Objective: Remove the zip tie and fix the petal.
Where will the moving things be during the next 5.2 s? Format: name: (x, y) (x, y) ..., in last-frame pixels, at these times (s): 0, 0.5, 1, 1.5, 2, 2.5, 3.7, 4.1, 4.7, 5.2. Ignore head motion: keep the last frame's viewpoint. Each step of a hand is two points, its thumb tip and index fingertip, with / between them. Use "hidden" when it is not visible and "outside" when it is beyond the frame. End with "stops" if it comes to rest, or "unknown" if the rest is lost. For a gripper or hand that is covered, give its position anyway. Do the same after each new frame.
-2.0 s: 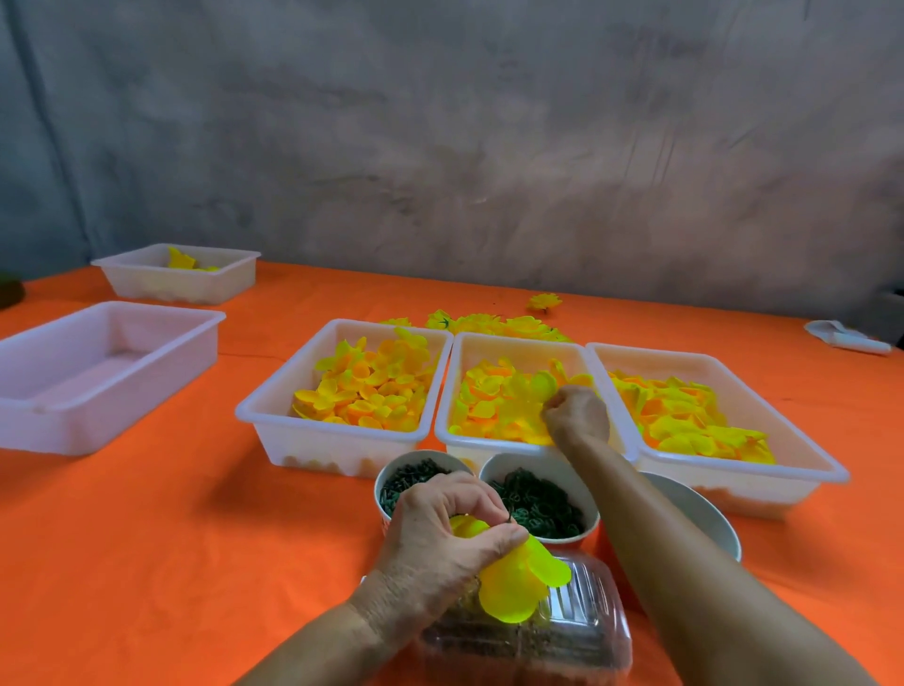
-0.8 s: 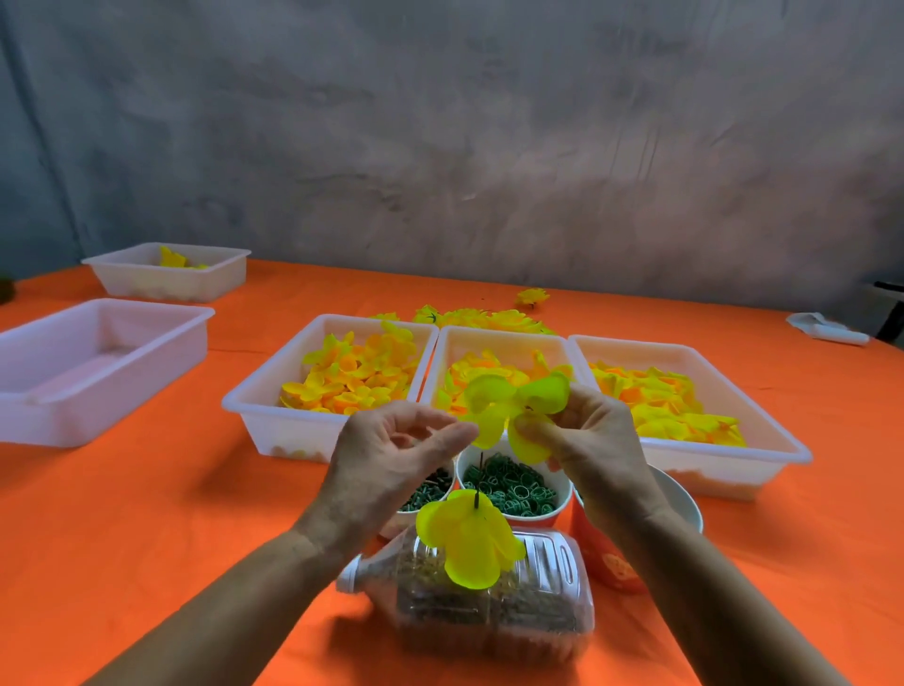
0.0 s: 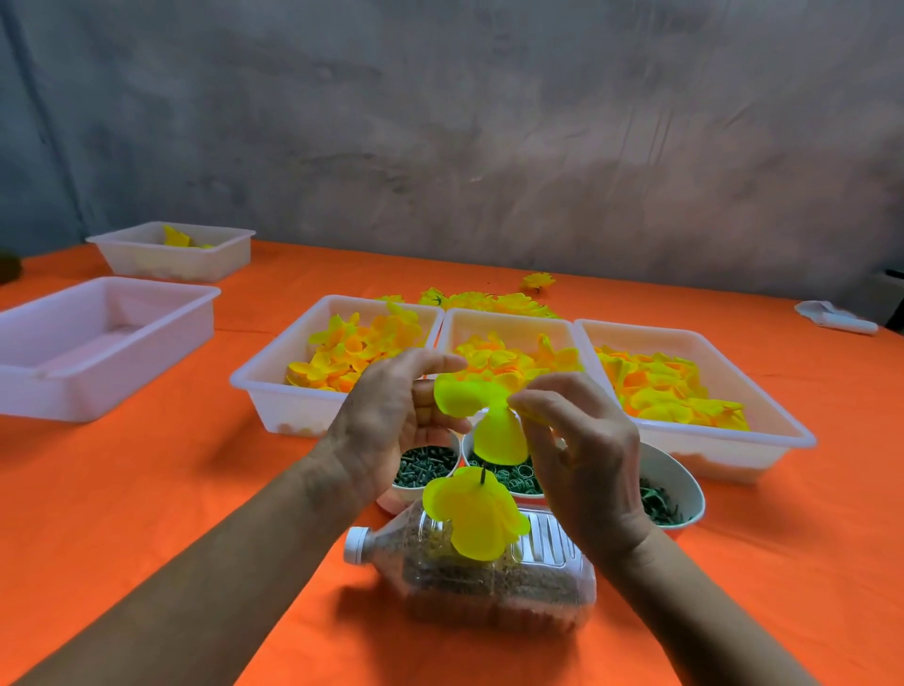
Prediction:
yellow fabric petal layer with rounded lobes: (494, 407) (495, 396) (492, 420) (495, 426) (489, 429) (488, 443) (484, 482) (483, 485) (481, 489) (480, 497)
left hand: (441, 350)/(471, 363) (482, 387)/(476, 368) (486, 408)/(483, 380) (494, 421)/(492, 386) (491, 424)/(482, 393) (484, 436)/(482, 406) (481, 466)/(481, 431) (482, 466)/(481, 429) (465, 482)/(473, 439) (467, 490)/(473, 455)
right hand: (527, 397)/(519, 399) (538, 418)/(526, 366) (503, 430)/(509, 390) (503, 421)/(500, 395) (483, 425)/(486, 405) (486, 439)/(480, 419) (487, 472)/(487, 453) (485, 475)/(484, 455) (482, 486)/(487, 463) (481, 488)/(491, 455)

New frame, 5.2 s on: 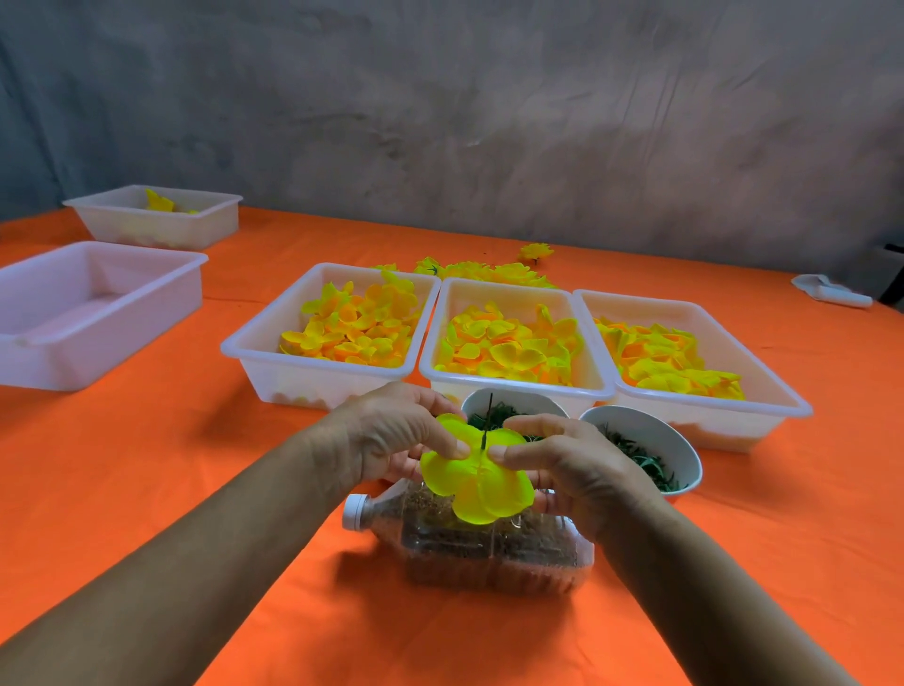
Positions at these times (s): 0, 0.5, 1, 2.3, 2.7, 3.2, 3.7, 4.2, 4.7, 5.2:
yellow fabric petal layer with rounded lobes: (479, 464) (476, 478) (477, 479) (478, 482) (474, 483) (471, 482) (465, 478) (470, 462) stops
left hand: (466, 457)/(472, 423) (485, 451)/(487, 438) (493, 453)/(485, 450) (495, 447)/(488, 447) (495, 448)/(482, 443) (498, 449)/(486, 445) (507, 449)/(484, 440) (512, 435)/(505, 433) (480, 372)/(502, 367) (555, 345)/(570, 338)
right hand: (481, 455)/(490, 422) (479, 447)/(479, 443) (479, 454)/(480, 454) (635, 354)/(637, 344) (660, 392)/(669, 379) (650, 370)/(658, 396) (652, 375)/(655, 402) (697, 357)/(703, 354) (641, 379)/(622, 351) (606, 352)/(636, 374)

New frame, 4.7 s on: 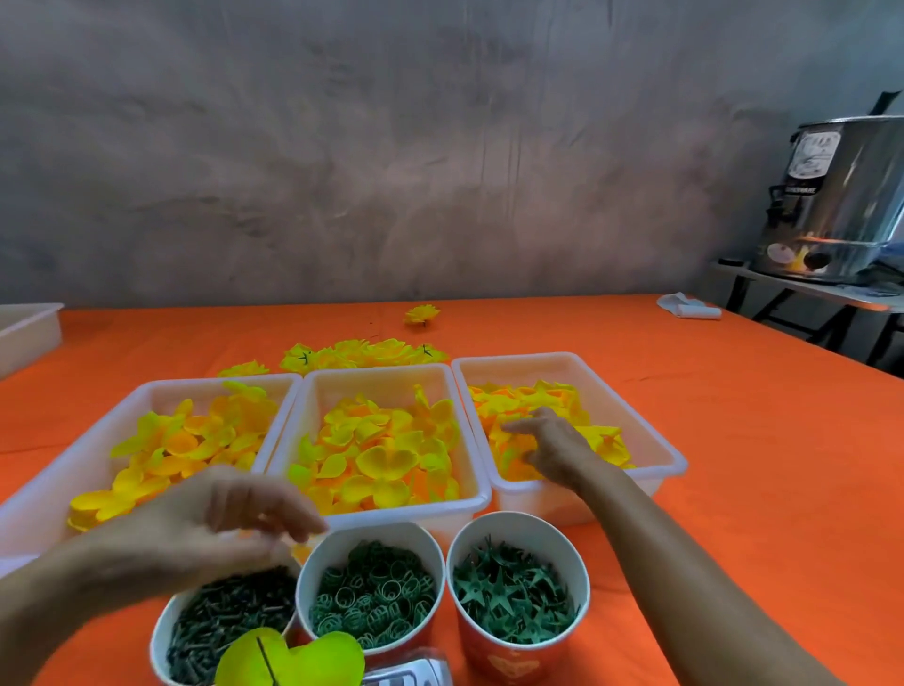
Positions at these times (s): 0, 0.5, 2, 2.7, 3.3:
yellow fabric petal layer with pointed lobes: hidden hidden (413, 422) (368, 453) (302, 532)
left hand: (291, 549)/(322, 533) (415, 455)/(428, 447) (416, 418)/(428, 406) (352, 452)/(377, 442) (266, 541)/(285, 499)
right hand: (527, 457)/(504, 427) (484, 437)/(518, 456) (435, 453)/(433, 429) (379, 466)/(381, 432) (320, 546)/(308, 510)

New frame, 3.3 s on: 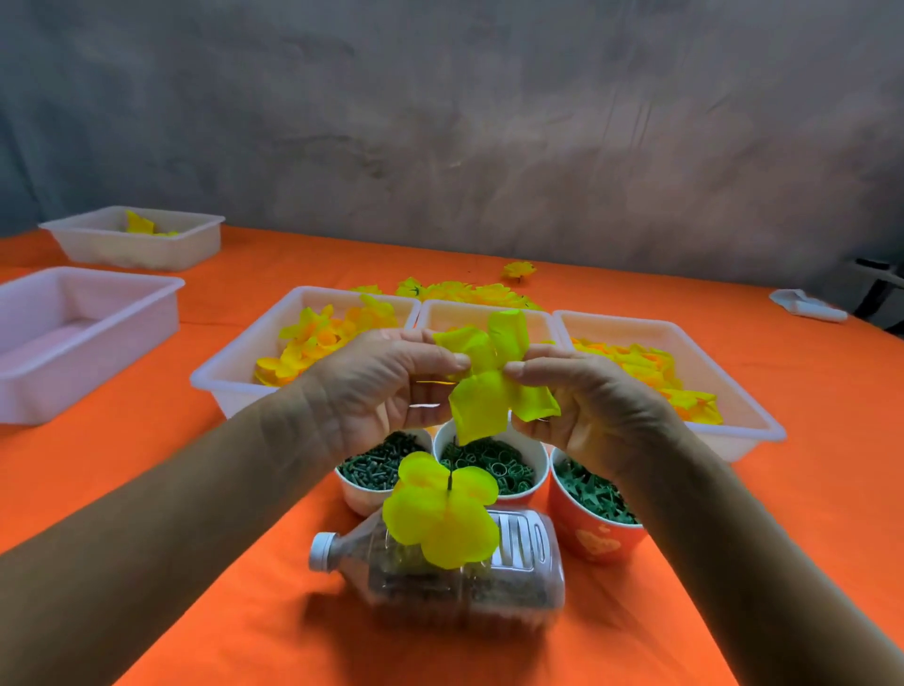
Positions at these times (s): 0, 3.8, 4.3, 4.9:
yellow fabric petal layer with pointed lobes: (492, 373) (454, 438) stops
left hand: (473, 370)/(476, 353) (456, 452)/(459, 440) (458, 445)/(457, 436) (451, 441)/(459, 440)
right hand: (508, 382)/(493, 363) (456, 441)/(456, 409) (458, 442)/(451, 402) (456, 437)/(461, 414)

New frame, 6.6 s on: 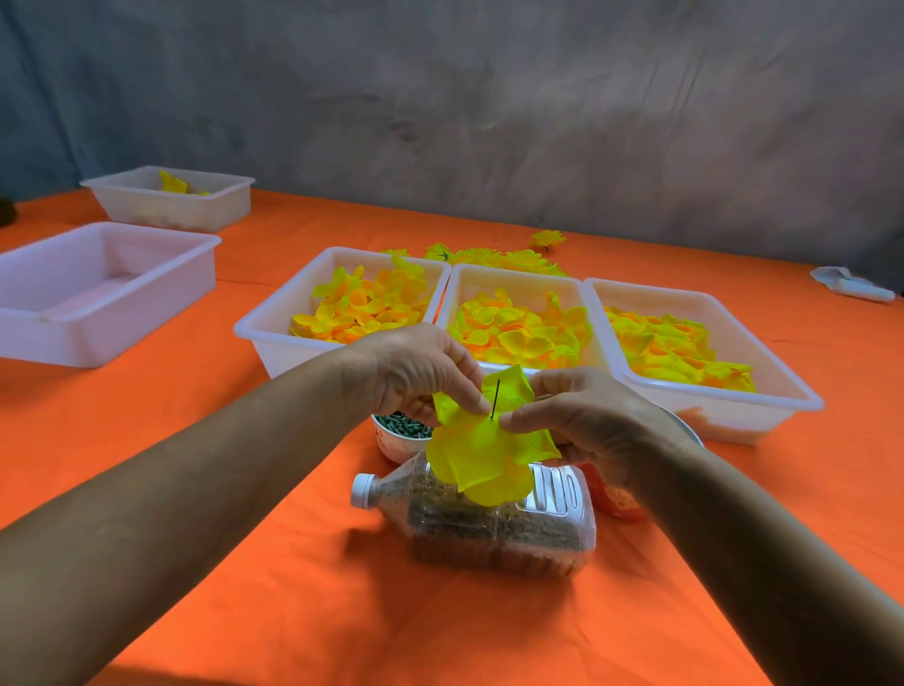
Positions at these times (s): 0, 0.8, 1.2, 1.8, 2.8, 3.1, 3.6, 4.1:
yellow fabric petal layer with pointed lobes: (490, 427) (490, 432) (489, 434) (488, 437) (487, 447) (490, 448) (490, 451) (490, 457)
left hand: (486, 413)/(484, 391) (485, 421)/(485, 398) (485, 426)/(485, 397) (484, 434)/(489, 398) (476, 439)/(475, 411) (486, 441)/(497, 408) (502, 445)/(494, 433) (493, 454)/(486, 441)
right hand: (492, 424)/(488, 407) (489, 431)/(486, 411) (492, 436)/(486, 412) (491, 438)/(492, 419) (492, 442)/(496, 423) (494, 435)/(500, 420) (508, 445)/(513, 420) (523, 458)/(528, 435)

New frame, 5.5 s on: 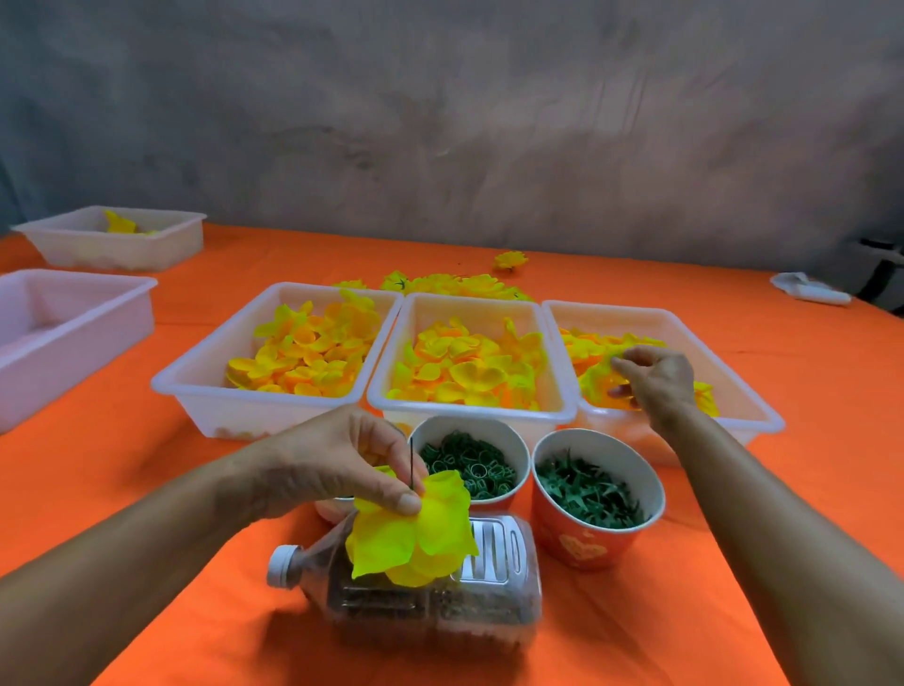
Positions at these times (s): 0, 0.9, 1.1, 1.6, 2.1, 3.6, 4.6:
yellow fabric petal layer with pointed lobes: (610, 382) (501, 349) (457, 357) (428, 357) (434, 415) (419, 413) (421, 436)
left hand: (416, 526)/(412, 502) (395, 446)/(407, 427) (405, 353)/(409, 355) (411, 357)/(405, 353) (419, 406)/(428, 377) (407, 416)/(411, 392) (420, 440)/(425, 421)
right hand: (610, 359)/(610, 358) (510, 351)/(520, 338) (472, 351)/(487, 336) (447, 362)/(457, 355) (438, 404)/(441, 375) (414, 424)/(421, 377) (411, 439)/(426, 398)

